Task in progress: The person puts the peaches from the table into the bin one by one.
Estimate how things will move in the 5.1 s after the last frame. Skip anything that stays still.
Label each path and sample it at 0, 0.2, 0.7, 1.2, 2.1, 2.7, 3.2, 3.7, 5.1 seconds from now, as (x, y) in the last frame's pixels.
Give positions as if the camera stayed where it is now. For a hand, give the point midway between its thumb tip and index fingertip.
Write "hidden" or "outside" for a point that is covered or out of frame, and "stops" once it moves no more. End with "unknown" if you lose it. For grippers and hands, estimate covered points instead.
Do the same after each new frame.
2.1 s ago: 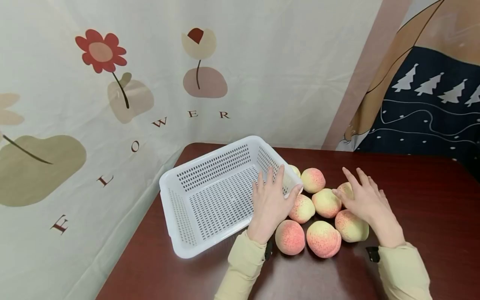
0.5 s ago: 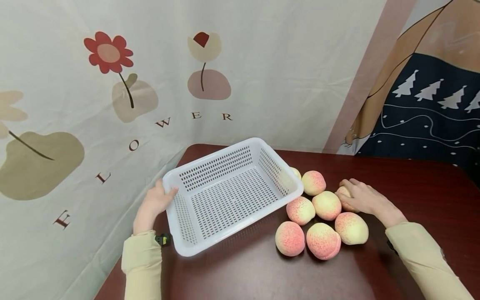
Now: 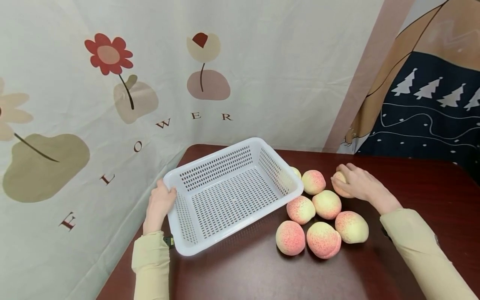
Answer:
yellow-pink peach: (342, 183) (332, 170) (280, 148) (226, 166) (194, 192) (195, 193) (201, 195) stops
right hand: (329, 175) (319, 162) (267, 142) (209, 161) (175, 192) (177, 187) (205, 162) (269, 150) (275, 171)

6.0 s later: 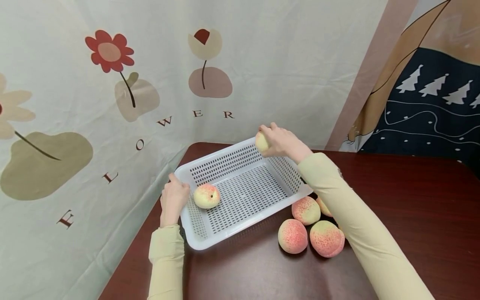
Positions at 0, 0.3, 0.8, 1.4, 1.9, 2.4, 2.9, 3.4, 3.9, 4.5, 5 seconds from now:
pale yellow peach: (265, 142) (245, 151) (229, 169) (228, 183) stops
right hand: (255, 143) (235, 153) (218, 170) (217, 185) (216, 187) (215, 178) (243, 153) (288, 145) (304, 160) (302, 178) (297, 181)

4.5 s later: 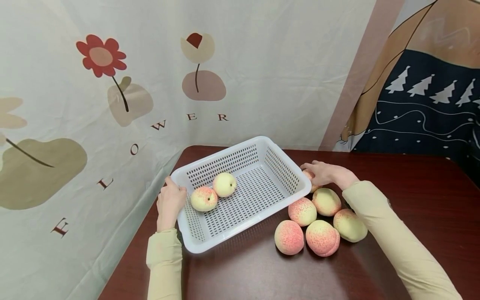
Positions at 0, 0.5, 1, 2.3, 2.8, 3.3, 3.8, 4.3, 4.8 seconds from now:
yellow-pink peach: (311, 180) (311, 180) (307, 172) (258, 157) (247, 168) (245, 171) (243, 175) stops
right hand: (297, 178) (292, 182) (293, 176) (245, 160) (234, 169) (233, 173) (230, 176) (229, 178) (232, 174)

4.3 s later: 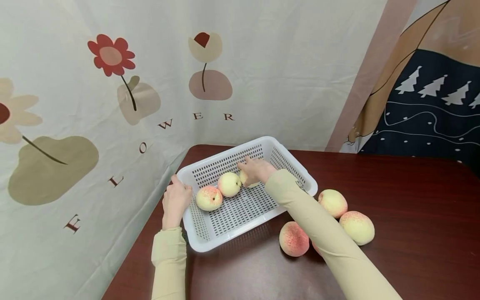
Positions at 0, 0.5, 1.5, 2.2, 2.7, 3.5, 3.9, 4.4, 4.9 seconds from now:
yellow-pink peach: (333, 203) (333, 203) (333, 203) (333, 203) (333, 204) (334, 204) (335, 194) (338, 180) (308, 173)
right hand: (235, 177) (237, 174) (285, 167) (310, 185) (313, 200) (315, 203) (317, 194) (320, 178) (291, 173)

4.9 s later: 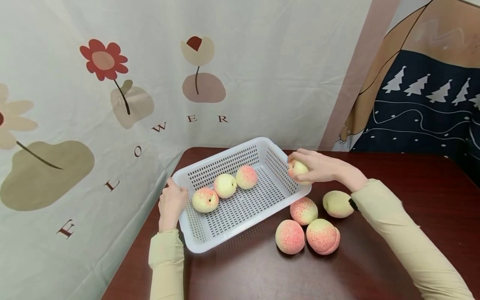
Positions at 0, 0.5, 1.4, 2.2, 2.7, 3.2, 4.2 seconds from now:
yellow-pink peach: (301, 171) (258, 184) (219, 217) (214, 225) (214, 223) (217, 220) (217, 220)
right hand: (284, 172) (243, 186) (201, 219) (197, 225) (199, 220) (223, 204) (315, 189)

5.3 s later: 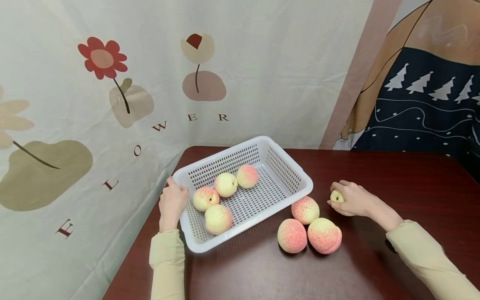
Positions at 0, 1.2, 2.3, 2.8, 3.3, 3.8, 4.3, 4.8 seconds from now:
yellow-pink peach: (344, 201) (320, 173) (259, 195) (248, 204) (246, 208) (242, 211) stops
right hand: (325, 199) (301, 172) (240, 195) (228, 206) (227, 207) (227, 209) (230, 209) (243, 205)

